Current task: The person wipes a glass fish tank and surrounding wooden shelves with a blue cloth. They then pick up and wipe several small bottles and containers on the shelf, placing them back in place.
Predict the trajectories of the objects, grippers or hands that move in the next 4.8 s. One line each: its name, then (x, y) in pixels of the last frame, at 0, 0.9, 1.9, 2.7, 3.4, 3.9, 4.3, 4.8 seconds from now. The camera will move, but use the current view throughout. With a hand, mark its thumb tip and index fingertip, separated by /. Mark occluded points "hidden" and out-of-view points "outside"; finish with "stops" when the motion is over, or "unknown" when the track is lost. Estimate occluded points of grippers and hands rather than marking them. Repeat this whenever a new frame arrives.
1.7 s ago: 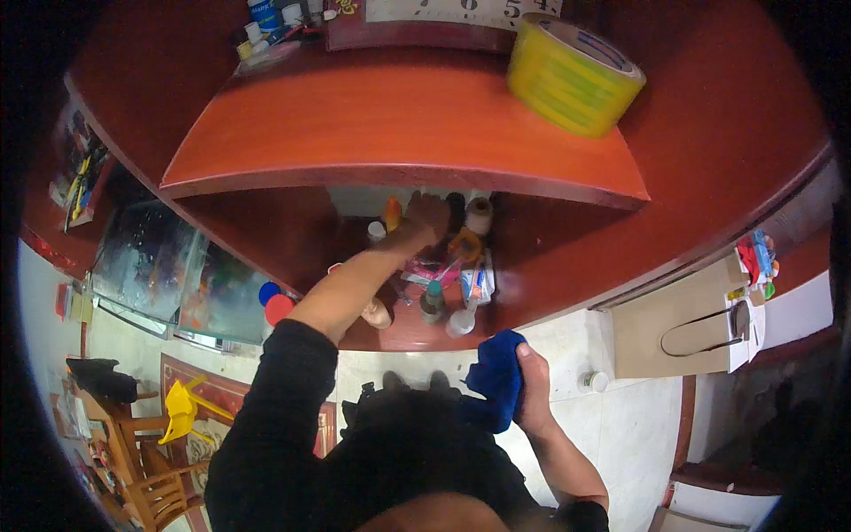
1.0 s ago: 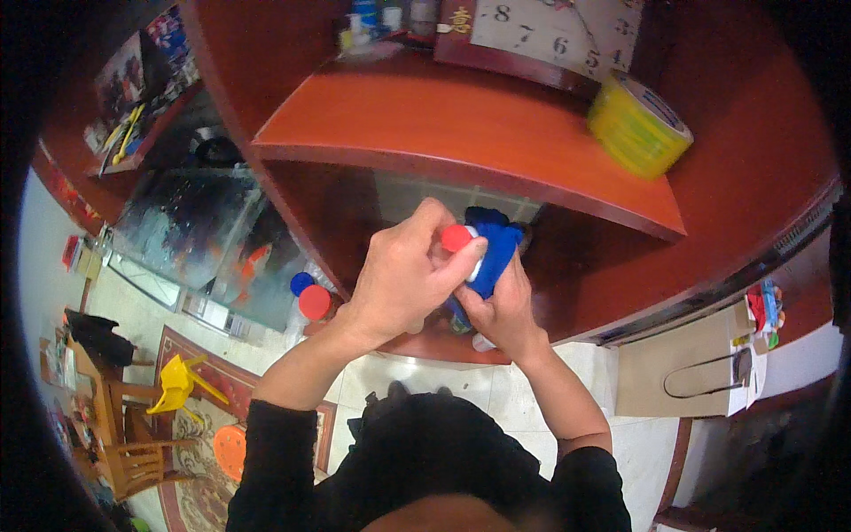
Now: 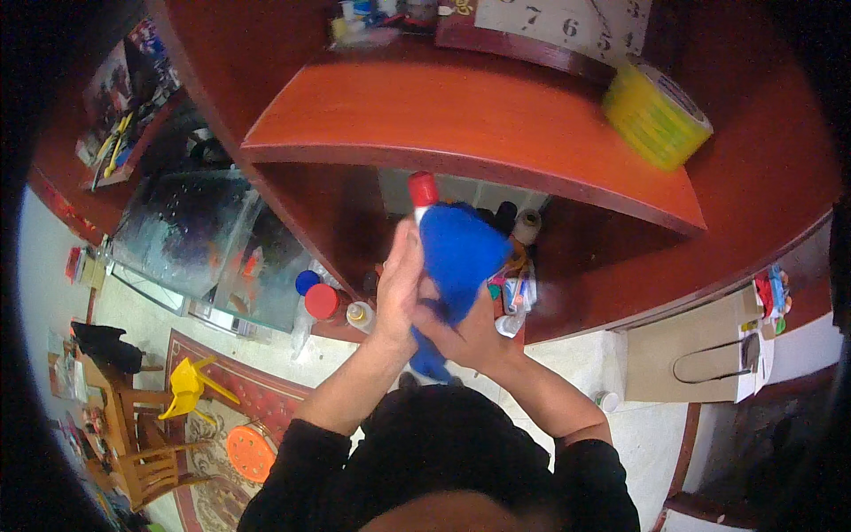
blue cloth: (459, 259) (437, 339) (525, 382) (468, 388) (433, 385) (453, 393) stops
white bottle with red cap: (424, 215) (407, 252) hidden (483, 237) stops
pale pump bottle: (395, 272) (395, 272) (395, 272) (405, 279) (402, 237) (399, 195) stops
green glass bottle: (478, 307) (478, 307) (478, 307) (478, 307) (478, 307) (478, 307) (490, 296) (427, 230)
left hand: (405, 234)/(431, 215) (431, 233)/(417, 221) (489, 232)/(491, 227) (414, 266)/(408, 245) (395, 204)/(397, 190) (412, 225)/(414, 202) (492, 312)/(487, 294) (426, 222)/(412, 210)
right hand: (409, 318)/(412, 280) (441, 301)/(423, 323) (524, 371)/(516, 381) (461, 378)/(467, 363) (429, 381)/(426, 360) (453, 379)/(454, 378) (439, 375)/(445, 377) (446, 378)/(447, 378)

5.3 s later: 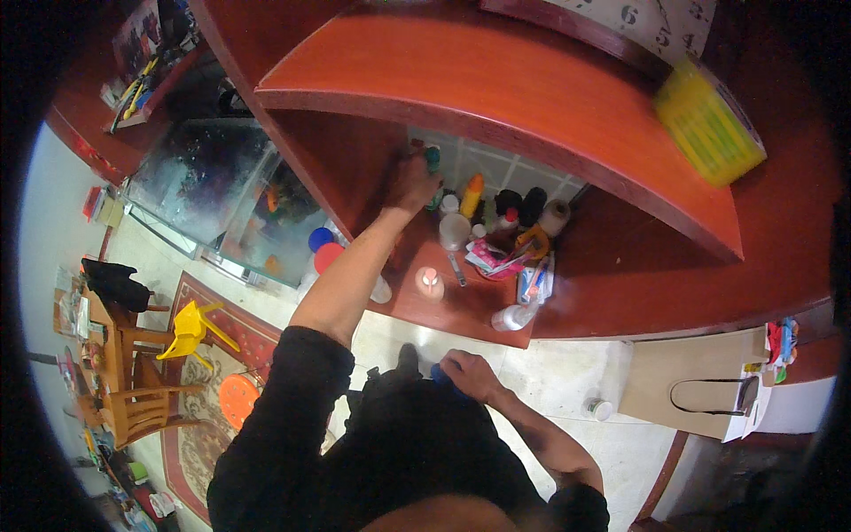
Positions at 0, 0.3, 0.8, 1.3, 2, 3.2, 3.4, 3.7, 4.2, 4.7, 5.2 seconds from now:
blue cloth: (440, 375) (443, 374) (440, 374) (444, 377) (443, 378) (482, 373) (490, 377) (499, 354) (502, 342) (487, 246) (493, 241)
yellow-orange bottle: (471, 197) (471, 197) (471, 197) (471, 197) (471, 197) (471, 197) (471, 197) (481, 191) (467, 188) (464, 179) (469, 186)
translucent white spray bottle: (513, 318) (513, 318) (513, 318) (513, 318) (513, 318) (513, 318) (513, 318) (515, 317) (525, 309) (503, 198) (485, 192)
left hand: (440, 177)/(426, 147) (439, 173)/(429, 150) (463, 221)/(464, 187) (465, 215)/(472, 190) (468, 209)/(470, 192) (436, 207)/(439, 207) (451, 201)/(455, 194) (489, 198)/(488, 173) (468, 175)/(469, 156) (452, 183)/(450, 176) (387, 255)/(387, 244)
right hand: (444, 363)/(445, 363) (446, 363)/(447, 362) (441, 364)/(444, 364) (446, 366)/(448, 366) (443, 365)/(444, 364) (489, 366)/(490, 364) (498, 362)/(502, 353) (502, 331)/(532, 314) (504, 324)/(529, 300) (486, 207)/(504, 206) (476, 205)/(497, 184)

